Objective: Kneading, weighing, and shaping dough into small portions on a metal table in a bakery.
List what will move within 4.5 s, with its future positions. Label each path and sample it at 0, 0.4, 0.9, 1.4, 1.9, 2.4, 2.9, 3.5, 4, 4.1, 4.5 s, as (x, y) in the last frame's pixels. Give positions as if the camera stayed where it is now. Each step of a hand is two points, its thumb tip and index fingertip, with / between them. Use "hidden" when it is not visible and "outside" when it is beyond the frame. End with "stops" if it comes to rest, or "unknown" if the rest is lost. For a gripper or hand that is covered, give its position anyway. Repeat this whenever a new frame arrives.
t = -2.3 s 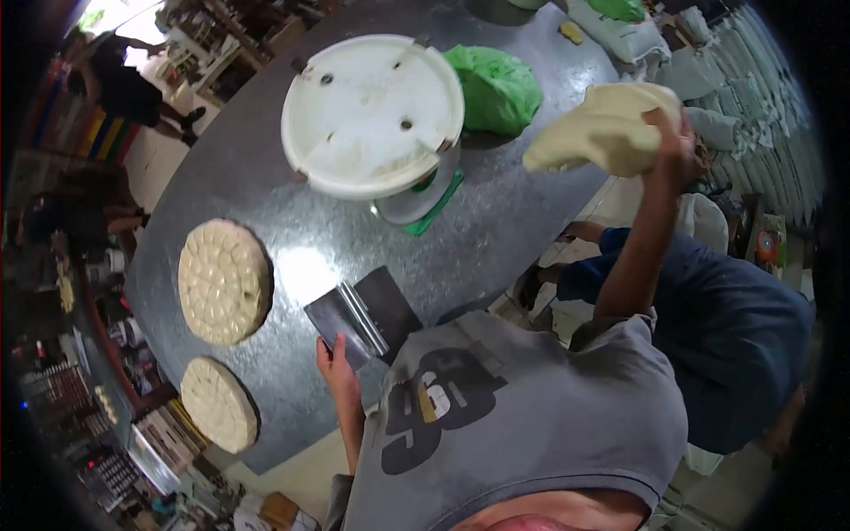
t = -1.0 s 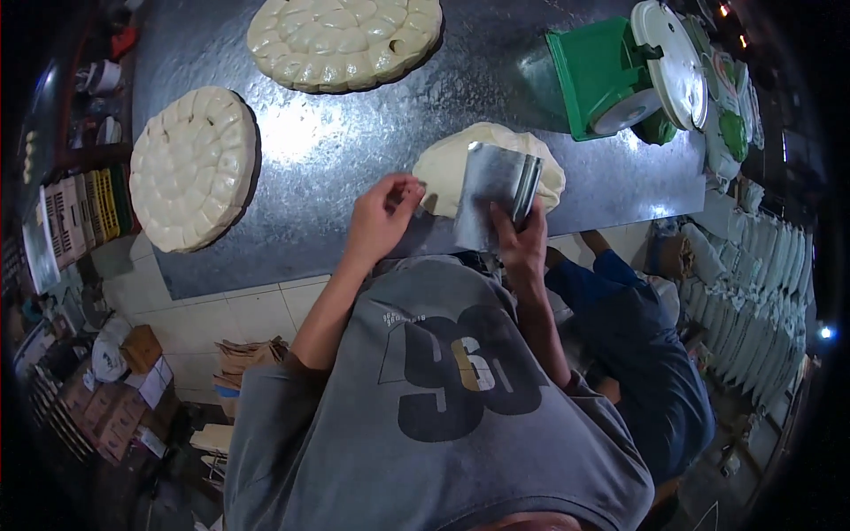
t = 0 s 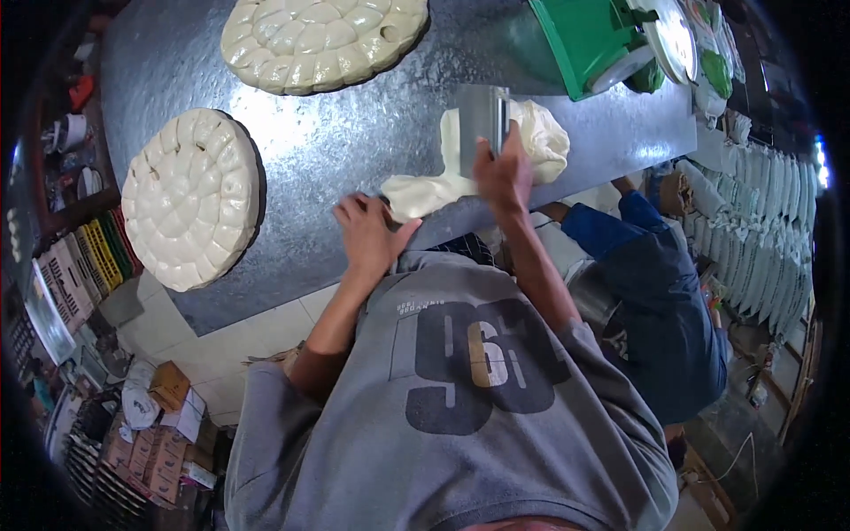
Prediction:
metal dough scraper: (483, 127) (453, 175) (371, 181) (498, 177) (457, 168) (382, 171) (510, 160) (476, 175) (482, 176) (448, 177) (386, 191)
small white dough ball: hidden (420, 193) (332, 226) (372, 199) (373, 224) (370, 210) (396, 194) (349, 161) (355, 153) (356, 161) (338, 209)
left hand: (411, 222)/(392, 200) (417, 213)/(418, 187) (335, 240)/(314, 222) (390, 197)/(367, 182) (386, 221)/(370, 203) (390, 237)/(381, 205) (411, 199)/(386, 181) (369, 163)/(332, 139) (369, 178)/(338, 130) (370, 187)/(342, 143) (362, 222)/(320, 200)
right hand: (479, 142)/(495, 127) (457, 200)/(469, 184) (380, 198)/(392, 177) (499, 190)/(513, 174) (473, 194)/(479, 177) (393, 195)/(406, 174) (510, 174)/(520, 157) (481, 186)/(494, 176) (484, 181)/(493, 177) (453, 178)/(466, 169) (389, 196)/(394, 172)

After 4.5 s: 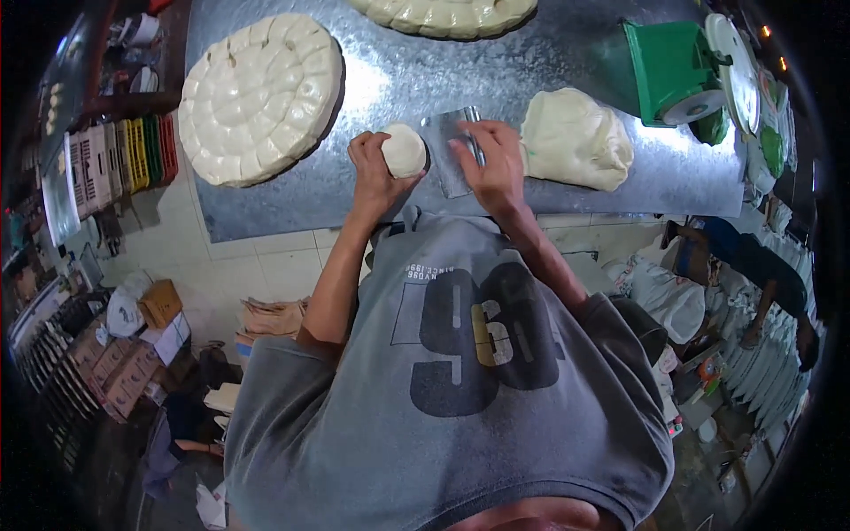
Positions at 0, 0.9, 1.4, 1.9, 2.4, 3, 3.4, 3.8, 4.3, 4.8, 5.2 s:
metal dough scraper: (453, 149) (461, 151) (461, 151) (461, 151) (461, 151) (461, 151) (457, 137) (545, 161) (549, 95) (581, 137) (524, 138)
small white dough ball: hidden hidden hidden hidden hidden hidden hidden hidden hidden (518, 152) (500, 166)
left hand: (420, 173)/(388, 134) (426, 161)/(393, 123) (424, 164)/(397, 123) (425, 163)/(398, 123) (426, 170)/(385, 121) (424, 174)/(401, 113) (437, 166)/(411, 112) (503, 118)/(492, 84) (533, 138)/(529, 111) (520, 163)/(512, 115) (491, 192)/(493, 170)
right hand: (459, 148)/(470, 127) (441, 180)/(446, 173) (525, 163)/(533, 156) (540, 163)/(545, 161) (562, 265)/(559, 279) (561, 257)/(563, 268) (465, 152)/(498, 123) (548, 166)/(568, 152) (546, 124)/(559, 111) (583, 153)/(595, 134) (522, 163)/(536, 150)

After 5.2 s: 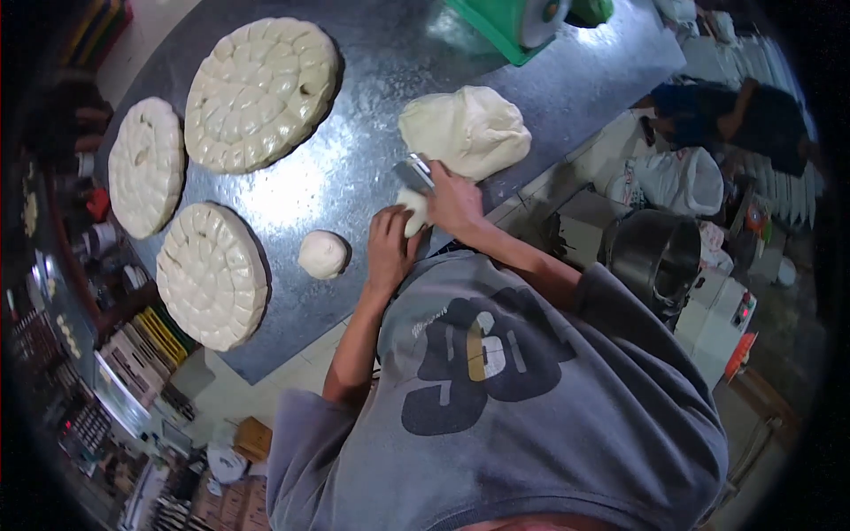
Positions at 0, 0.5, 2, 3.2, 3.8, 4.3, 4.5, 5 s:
metal dough scraper: (413, 174) (513, 137) (522, 185) (393, 204) (334, 257) (423, 156) (420, 169) (479, 145)
small white dough ball: (410, 211) (400, 236) (366, 178) (379, 236) (385, 240) (391, 242) (389, 213) (373, 195)
left hand: (417, 237)/(406, 220) (411, 228)/(391, 213) (361, 139)/(341, 135) (396, 259)/(355, 240) (391, 257)/(379, 236) (415, 249)/(392, 224) (408, 218)/(396, 205) (394, 195)/(371, 184)
right hand: (426, 194)/(431, 174) (488, 150)/(497, 130) (513, 167)/(517, 152) (422, 184)/(429, 159) (394, 219)/(380, 211) (437, 139)/(446, 123) (436, 148)/(444, 132) (485, 140)/(506, 122)

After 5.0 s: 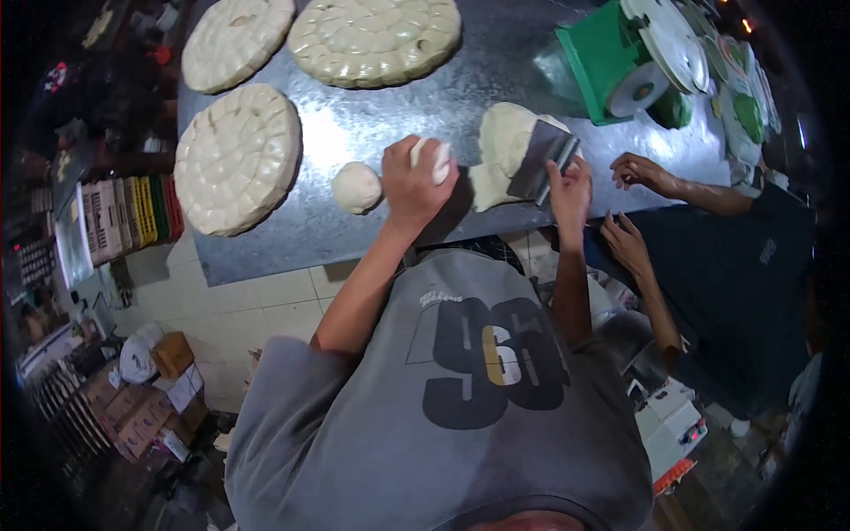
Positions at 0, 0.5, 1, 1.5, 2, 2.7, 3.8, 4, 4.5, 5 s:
metal dough scraper: (543, 162) (746, 147) stops
small white dough ball: (356, 187) (356, 187) (357, 150) (350, 221) (340, 193) (382, 200) (356, 201) (366, 205) (353, 190) (348, 190)
small white dough ball: (432, 159) (371, 131) (402, 139) (415, 140) (439, 147) stops
left hand: (449, 169)/(437, 148) (378, 135)/(369, 110) (369, 145)/(359, 135) (350, 193)/(346, 209) (344, 166)/(332, 161) (353, 164)/(376, 166) (341, 169)/(336, 169) (371, 177)/(362, 176) (328, 149)/(330, 167) (358, 157)/(343, 164)
right hand: (543, 168)/(566, 163) (504, 210)/(514, 203) (388, 140)/(403, 120) (409, 117)/(414, 123) (425, 126)/(423, 103) (374, 161)/(372, 169) (404, 178)/(410, 175) (407, 199)/(416, 199) (403, 196)/(416, 197) (405, 192)/(414, 194)

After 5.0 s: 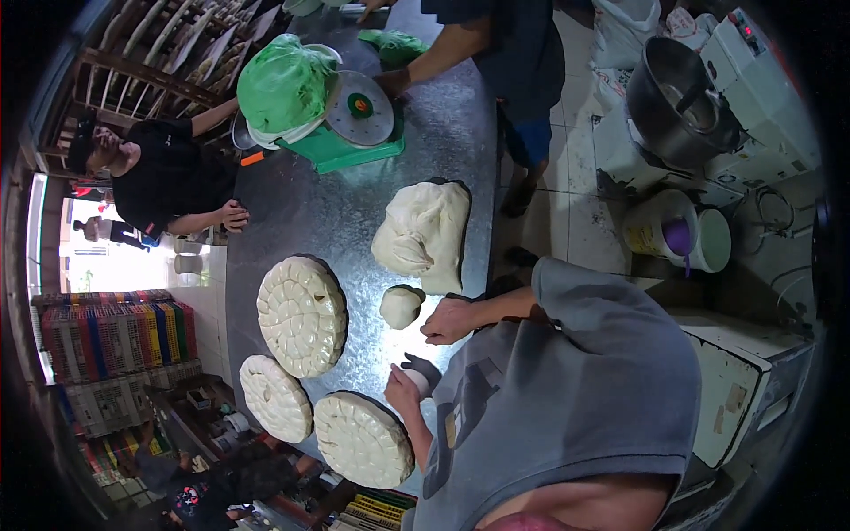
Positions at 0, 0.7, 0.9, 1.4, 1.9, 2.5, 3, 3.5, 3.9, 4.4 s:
small white dough ball: (413, 384) (406, 385) (408, 384) (419, 390) (408, 390) (419, 396) (407, 398) (424, 371) (418, 362) (413, 367)
left hand: (393, 366)/(400, 373) (365, 379)/(359, 390) (392, 362)/(390, 371) (405, 373)/(411, 380) (416, 376)/(401, 383) (415, 378)/(414, 389) (375, 400)/(392, 389) (396, 384)/(411, 365) (398, 375)/(411, 359) (387, 371)/(402, 351)
right hand: (431, 343)/(437, 334) (431, 342)/(436, 333) (430, 341)/(437, 331) (430, 340)/(435, 331) (429, 340)/(436, 331) (430, 340)/(435, 331) (427, 339)/(435, 330) (422, 376)/(400, 349) (413, 370)/(404, 343) (392, 370)/(393, 364)

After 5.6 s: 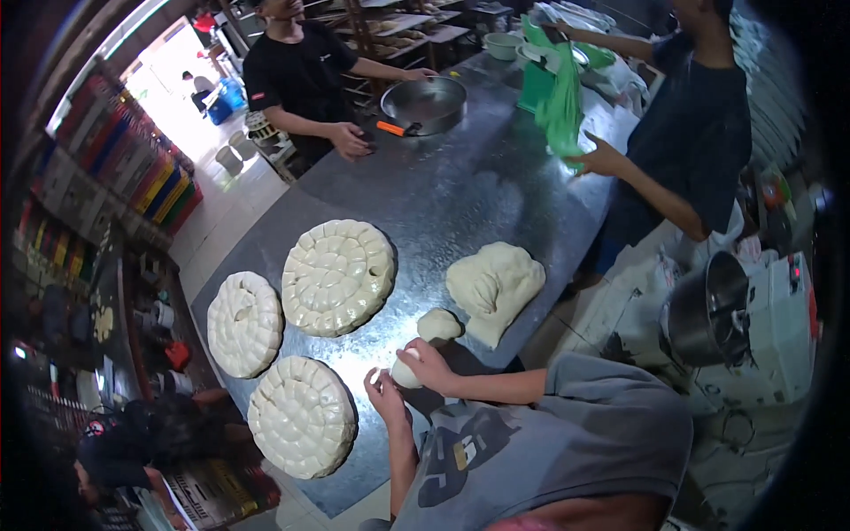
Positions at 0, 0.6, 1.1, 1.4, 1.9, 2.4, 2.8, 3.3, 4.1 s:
small white dough ball: (408, 370) (379, 390) (377, 384) (377, 384) (377, 384) (377, 384) (366, 380) (443, 337) (444, 365)
small white dough ball: (438, 325) (430, 331) (435, 327) (432, 357) (428, 385) (392, 464) (368, 439) (391, 387) (413, 403)
left hand: (379, 370)/(382, 367) (378, 373)/(373, 376) (314, 405)/(326, 399) (402, 395)/(377, 385) (446, 388)/(432, 377) (394, 455)/(395, 453) (365, 431)/(353, 429) (351, 364)/(351, 355) (410, 389)/(401, 397)
right hand: (399, 352)/(403, 356) (419, 335)/(421, 326) (454, 330)/(441, 309) (448, 359)/(434, 347) (434, 383)/(421, 374) (442, 362)/(439, 358) (366, 391)/(361, 363) (443, 303)/(438, 291) (427, 371)/(432, 359)

